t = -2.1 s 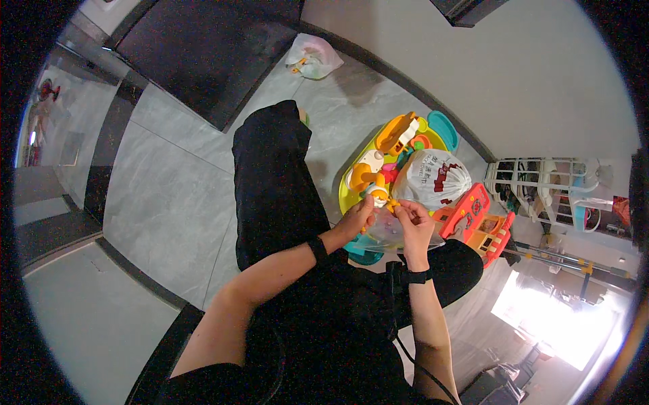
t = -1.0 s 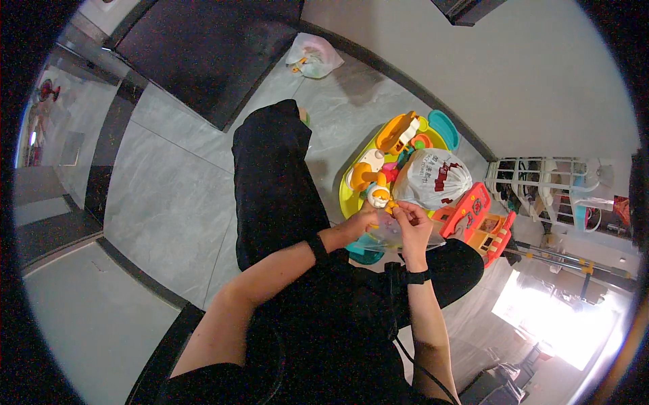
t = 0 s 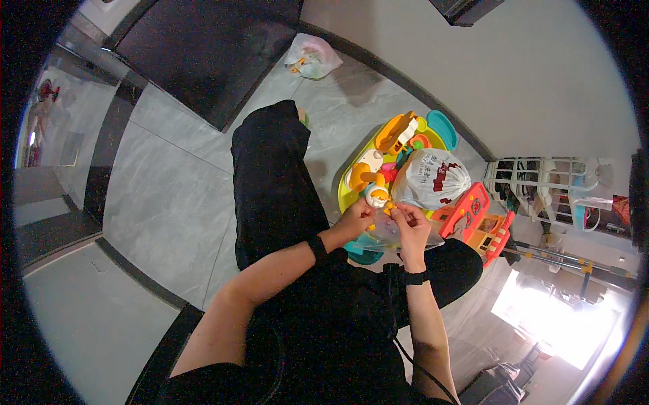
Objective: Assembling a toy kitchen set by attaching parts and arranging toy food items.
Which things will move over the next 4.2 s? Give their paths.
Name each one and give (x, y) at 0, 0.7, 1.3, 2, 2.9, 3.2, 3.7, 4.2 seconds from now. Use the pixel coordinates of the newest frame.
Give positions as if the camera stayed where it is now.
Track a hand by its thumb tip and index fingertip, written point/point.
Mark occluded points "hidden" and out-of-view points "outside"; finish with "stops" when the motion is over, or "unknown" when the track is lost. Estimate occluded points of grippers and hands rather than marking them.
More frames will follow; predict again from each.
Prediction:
left hand: (376, 219)/(376, 209) (371, 212)/(371, 209) (375, 202)/(369, 187) (373, 199)/(372, 187) (394, 214)/(384, 185) (398, 212)/(382, 183) (402, 216)/(385, 188) (399, 215)/(386, 188)
right hand: (395, 212)/(397, 206) (395, 212)/(396, 206) (393, 204)/(395, 196) (395, 202)/(393, 196) (386, 203)/(394, 192) (389, 203)/(395, 193) stops

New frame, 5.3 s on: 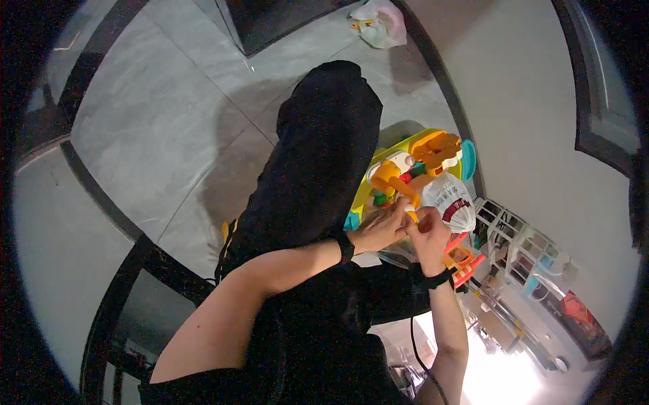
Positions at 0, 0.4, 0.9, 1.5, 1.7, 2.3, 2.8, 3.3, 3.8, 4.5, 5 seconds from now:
small yellow-orange toy part: (414, 217) (412, 217) (411, 217) (418, 227) (416, 222) (418, 231) (418, 229) (407, 218) stops
right hand: (410, 219)/(421, 216) (408, 219)/(419, 216) (407, 219)/(417, 212) (415, 228)/(425, 228) (414, 225)/(422, 221) (429, 225)/(421, 225) (419, 233)/(422, 227) (407, 224)/(414, 218) (410, 221)/(416, 217) stops

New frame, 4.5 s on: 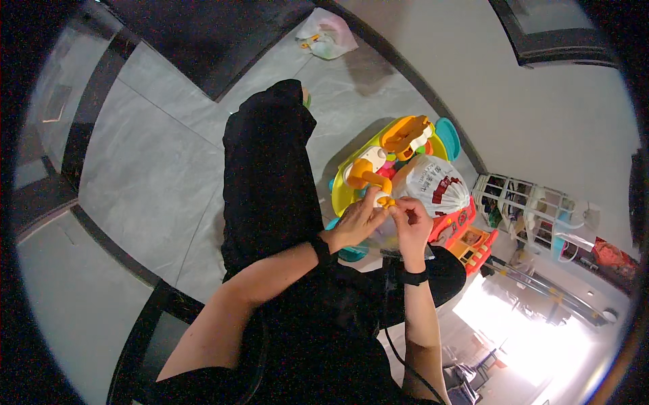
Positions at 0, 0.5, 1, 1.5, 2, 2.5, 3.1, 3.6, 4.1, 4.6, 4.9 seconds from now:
small yellow-orange toy part: (389, 202) (390, 204) (394, 211) (386, 211) (373, 205) (392, 204) (399, 215) (397, 209) hidden hidden hidden
small yellow-orange toy part: hidden hidden hidden (337, 212) (327, 196) (318, 189) (343, 187) (366, 185) (364, 180) stops
left hand: (384, 212)/(378, 188) (386, 213)/(380, 188) (381, 208)/(376, 188) (349, 204)/(351, 197) (342, 186)/(347, 182) (330, 178)/(333, 173) (372, 190)/(372, 182) (363, 190)/(365, 183) (362, 184)/(364, 174) stops
right hand: (393, 209)/(398, 206) (394, 209)/(400, 207) (394, 216)/(399, 209) (382, 216)/(387, 210) (370, 209)/(376, 205) (389, 209)/(392, 206) (391, 223)/(403, 212) (391, 216)/(401, 209) (400, 212)/(407, 207) (401, 211)/(406, 206) (406, 213)/(412, 210)

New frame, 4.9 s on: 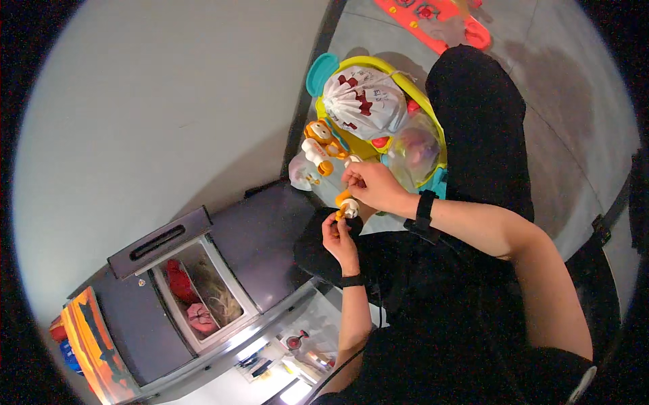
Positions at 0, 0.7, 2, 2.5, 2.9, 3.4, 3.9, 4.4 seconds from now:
small yellow-orange toy part: hidden hidden hidden (338, 212) (362, 221) (374, 202) (379, 198) (379, 198)
small yellow-orange toy part: (340, 215) (335, 212) (335, 211) (336, 218) (343, 226) (351, 236) (354, 228) (352, 226)
left hand: (341, 218)/(338, 213) (338, 213)/(336, 211) (336, 212)/(334, 211) (337, 222)/(338, 218) (363, 223)/(368, 219) (358, 222)/(350, 221) (360, 215)/(351, 214) (358, 214)/(350, 213)
right hand: (353, 186)/(350, 180) (350, 166)/(346, 160) (347, 166)/(344, 163) (347, 217)/(340, 205) (367, 226)/(360, 219) (374, 209)/(372, 200) (379, 205)/(378, 196) (379, 205)/(377, 196)

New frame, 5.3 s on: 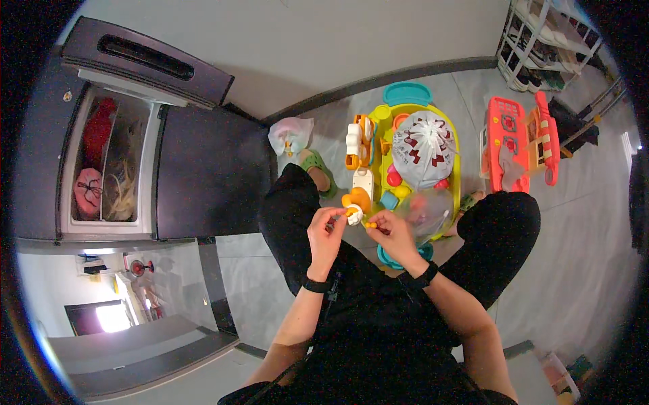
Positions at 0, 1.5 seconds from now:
small yellow-orange toy part: (348, 213) (326, 224)
left hand: (343, 217)/(342, 211) (330, 221)/(333, 220)

